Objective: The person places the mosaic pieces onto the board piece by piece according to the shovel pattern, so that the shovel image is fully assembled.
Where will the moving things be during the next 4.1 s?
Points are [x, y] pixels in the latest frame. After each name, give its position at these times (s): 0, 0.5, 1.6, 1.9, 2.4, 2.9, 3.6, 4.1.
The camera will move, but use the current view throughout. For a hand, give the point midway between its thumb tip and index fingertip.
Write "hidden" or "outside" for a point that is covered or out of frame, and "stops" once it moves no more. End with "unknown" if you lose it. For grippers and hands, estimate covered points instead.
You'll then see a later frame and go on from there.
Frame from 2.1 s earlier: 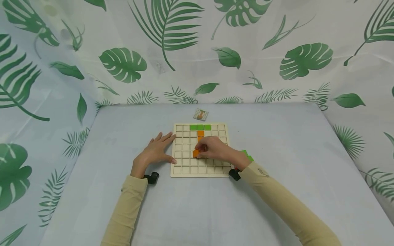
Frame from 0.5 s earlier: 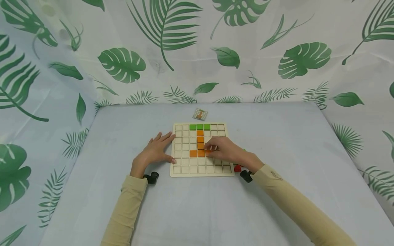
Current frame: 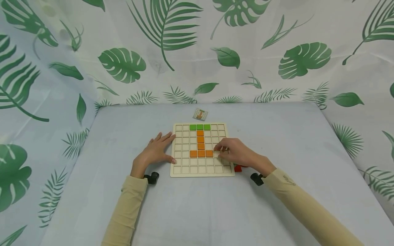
orange square tile: hidden hidden [234, 154] [234, 154] [235, 154] [234, 154] [224, 153] [218, 153]
right hand: [223, 153] [231, 155] [240, 155] [240, 155] [240, 155] [239, 153] [231, 153] [225, 154]

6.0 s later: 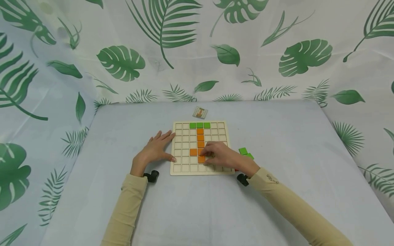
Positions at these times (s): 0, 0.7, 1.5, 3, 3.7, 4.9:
right hand: [209, 160] [217, 157] [232, 158] [242, 160] [242, 159] [240, 157]

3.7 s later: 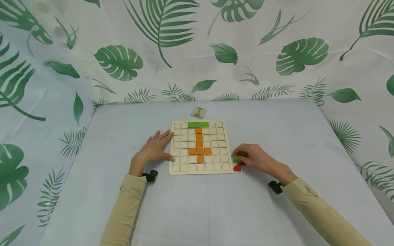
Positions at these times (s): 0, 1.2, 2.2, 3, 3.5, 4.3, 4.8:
green square tile: [236, 160] [229, 157] [214, 157] [208, 158] stops
right hand: [241, 158] [238, 156] [222, 158] [216, 158] [216, 159] [230, 158] [240, 155]

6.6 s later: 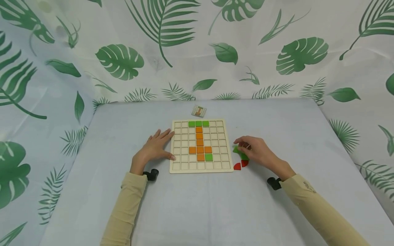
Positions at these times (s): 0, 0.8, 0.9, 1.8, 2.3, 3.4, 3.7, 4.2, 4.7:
green square tile: [237, 150] [231, 149] [230, 149] [223, 152] [218, 157] [206, 164] [203, 165] stops
right hand: [243, 147] [239, 148] [239, 148] [231, 152] [227, 157] [214, 165] [211, 166] stops

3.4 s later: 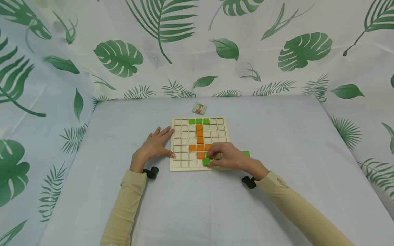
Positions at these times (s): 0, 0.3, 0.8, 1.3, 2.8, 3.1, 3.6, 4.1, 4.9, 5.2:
green square tile: [246, 154] [246, 154] [246, 154] [246, 154] [246, 154] [245, 154] [245, 154] [244, 154] [240, 154] [233, 151]
right hand: [214, 163] [211, 163] [210, 163] [211, 163] [245, 153] [250, 153] [250, 155] [248, 153] [248, 151] [242, 149]

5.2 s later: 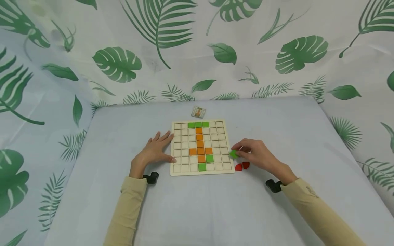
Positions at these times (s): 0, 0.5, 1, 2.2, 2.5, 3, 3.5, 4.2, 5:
green square tile: [233, 154] [222, 151] [213, 153] [195, 159] stops
right hand: [242, 151] [230, 150] [221, 152] [201, 159] [200, 159] [201, 159] [206, 158] [238, 158] [245, 167]

